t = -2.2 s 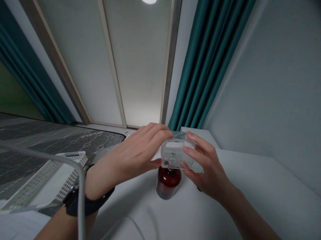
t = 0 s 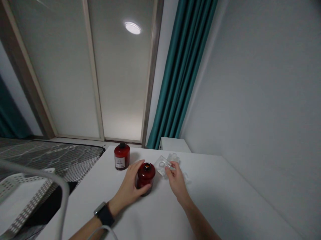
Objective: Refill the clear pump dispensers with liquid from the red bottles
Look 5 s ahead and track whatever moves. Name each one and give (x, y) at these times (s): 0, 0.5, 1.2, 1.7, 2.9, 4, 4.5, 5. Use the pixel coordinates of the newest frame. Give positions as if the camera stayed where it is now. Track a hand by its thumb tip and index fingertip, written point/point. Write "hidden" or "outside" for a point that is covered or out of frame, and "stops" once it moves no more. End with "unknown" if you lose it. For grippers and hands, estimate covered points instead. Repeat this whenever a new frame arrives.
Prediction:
clear square dispenser bottle: (162, 166) (161, 170) (157, 172) stops
red bottle with white label: (145, 179) (146, 178) (145, 178) (145, 180) (147, 186) stops
black bottle cap: (170, 182) (170, 182) (170, 182) (172, 176) (148, 174) stops
left hand: (147, 182)/(144, 161) (146, 182)/(144, 162) (145, 182)/(143, 162) (146, 188)/(144, 164) (147, 195)/(146, 176) (147, 193)/(143, 172) stops
right hand: (166, 166)/(167, 163) (165, 168)/(166, 166) (174, 173)/(170, 172) (171, 176)/(168, 175) (151, 178)/(150, 178) (150, 178)/(150, 176) (151, 180)/(150, 177) (152, 180)/(148, 175)

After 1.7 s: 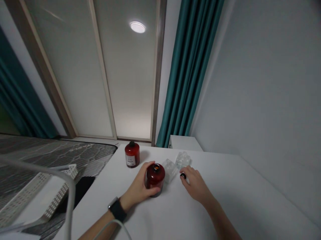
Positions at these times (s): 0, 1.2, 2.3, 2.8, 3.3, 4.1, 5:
red bottle with white label: (155, 179) (157, 185) (157, 184) (157, 184) (157, 184) (153, 184) (150, 186)
black bottle cap: (183, 176) (158, 173) (158, 174) (159, 174) (159, 174) (154, 174) (150, 175)
left hand: (157, 187)/(154, 163) (157, 194)/(156, 175) (158, 192)/(152, 171) (158, 193)/(153, 171) (159, 192)/(154, 171) (156, 178)/(154, 172) (153, 178)/(150, 176)
right hand: (182, 176)/(179, 174) (161, 177)/(160, 177) (160, 177)/(160, 175) (162, 180)/(161, 176) (162, 179)/(158, 174) (153, 199)/(152, 159) (147, 203)/(151, 158)

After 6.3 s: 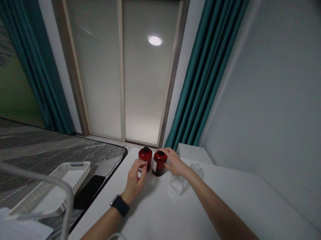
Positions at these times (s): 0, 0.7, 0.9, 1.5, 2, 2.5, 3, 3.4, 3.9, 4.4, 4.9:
clear square dispenser bottle: (179, 184) (179, 184) (179, 184) (179, 184) (179, 184) (179, 184) (179, 184) (179, 184) (182, 178) (191, 193) (187, 194)
red bottle with white label: (145, 158) (145, 158) (145, 158) (144, 159) (147, 166) (158, 177) (158, 175) stops
white pump head with tube: (210, 191) (210, 191) (210, 191) (210, 191) (210, 191) (211, 191) (212, 191) (218, 183) (211, 188) (216, 192) (199, 190)
left hand: (145, 166)/(148, 167) (144, 163)/(137, 153) (146, 164)/(137, 153) (149, 158)/(142, 148) (151, 167)/(145, 153) (161, 181)/(159, 163) (159, 177)/(157, 160) (172, 193)/(176, 178) (185, 184)/(179, 169) (189, 202)/(191, 181) (190, 203)/(189, 179)
right hand: (166, 164)/(158, 150) (185, 183)/(181, 175) (188, 184)/(184, 178) (188, 182)/(185, 177) (192, 178)/(188, 174) (197, 179)/(193, 175) (211, 191)/(212, 187) (215, 184)/(213, 178) (208, 189)/(206, 184) (214, 194)/(211, 191) (198, 193)/(191, 183)

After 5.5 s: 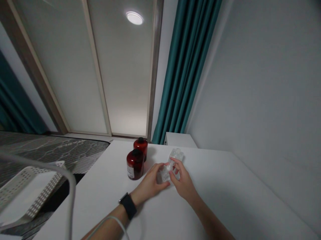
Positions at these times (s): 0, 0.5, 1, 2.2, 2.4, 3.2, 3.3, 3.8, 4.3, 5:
clear square dispenser bottle: (165, 175) (166, 176) (167, 176) (168, 178) (168, 178) (167, 176) (166, 176) (164, 173) (161, 174) (151, 157)
red bottle with white label: (135, 165) (135, 165) (135, 165) (135, 165) (135, 165) (135, 165) (135, 165) (135, 165) (136, 163) (130, 158)
white pump head with tube: (173, 167) (173, 169) (173, 168) (170, 169) (170, 169) (170, 168) (170, 168) (169, 164) (165, 165) (153, 150)
left hand: (168, 184)/(167, 166) (168, 185)/(167, 167) (168, 185)/(168, 167) (168, 187)/(169, 167) (168, 187)/(169, 168) (169, 184)/(166, 167) (169, 182)/(165, 167) (164, 179)/(162, 159) (139, 168)/(128, 150) (134, 161)/(127, 147)
right hand: (171, 172)/(170, 159) (171, 172)/(169, 168) (170, 171)/(170, 163) (175, 177)/(172, 157) (175, 177)/(172, 157) (170, 173)/(172, 155) (169, 172)/(173, 156) (169, 170)/(172, 157) (160, 177)/(169, 155) (153, 163)/(153, 149)

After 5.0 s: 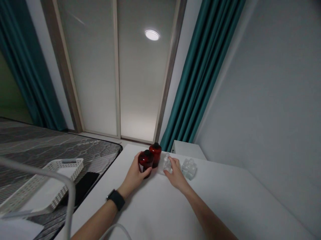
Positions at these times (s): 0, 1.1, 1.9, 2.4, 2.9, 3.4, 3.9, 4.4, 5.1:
clear square dispenser bottle: (165, 165) (157, 157) (162, 154) stops
red bottle with white label: (145, 163) (143, 161) (161, 180) (156, 174) (150, 164) stops
white pump head with tube: (167, 158) (157, 148) (160, 146) stops
clear square dispenser bottle: (189, 169) (189, 169) (189, 169) (187, 168) (177, 175) (164, 191) (163, 191) (164, 191) (166, 194)
white pump head with tube: (191, 163) (191, 163) (191, 163) (189, 163) (180, 170) (165, 185) (164, 185) (166, 183) (168, 184)
left hand: (149, 167)/(143, 152) (147, 165)/(141, 150) (164, 186)/(159, 164) (159, 179)/(154, 161) (152, 170)/(146, 155) (163, 191)/(169, 178) (165, 189)/(168, 182) (163, 194)/(165, 177) (167, 198)/(167, 186)
right hand: (165, 170)/(166, 156) (158, 161)/(159, 150) (174, 185)/(170, 172) (186, 172)/(195, 161) (177, 180)/(182, 168) (163, 204)/(165, 181) (163, 206)/(165, 182) (163, 207)/(167, 177) (170, 189)/(170, 173)

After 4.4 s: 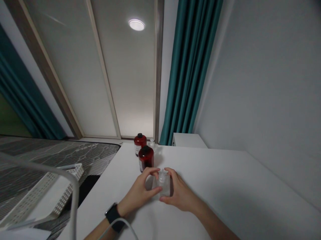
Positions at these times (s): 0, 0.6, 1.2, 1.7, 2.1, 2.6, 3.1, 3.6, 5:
white pump head with tube: (162, 176) (164, 177) (164, 178) (164, 177) (164, 177) (164, 178) (164, 177) (165, 178) (179, 166)
left hand: (160, 187)/(160, 171) (163, 191)/(163, 180) stops
right hand: (162, 200)/(164, 170) (167, 182)/(167, 166) (165, 184)/(166, 165) (170, 179)/(166, 164) (165, 184)/(167, 164) (165, 186)/(167, 163) (164, 184)/(161, 168) (165, 180)/(158, 172) (179, 166)/(178, 157)

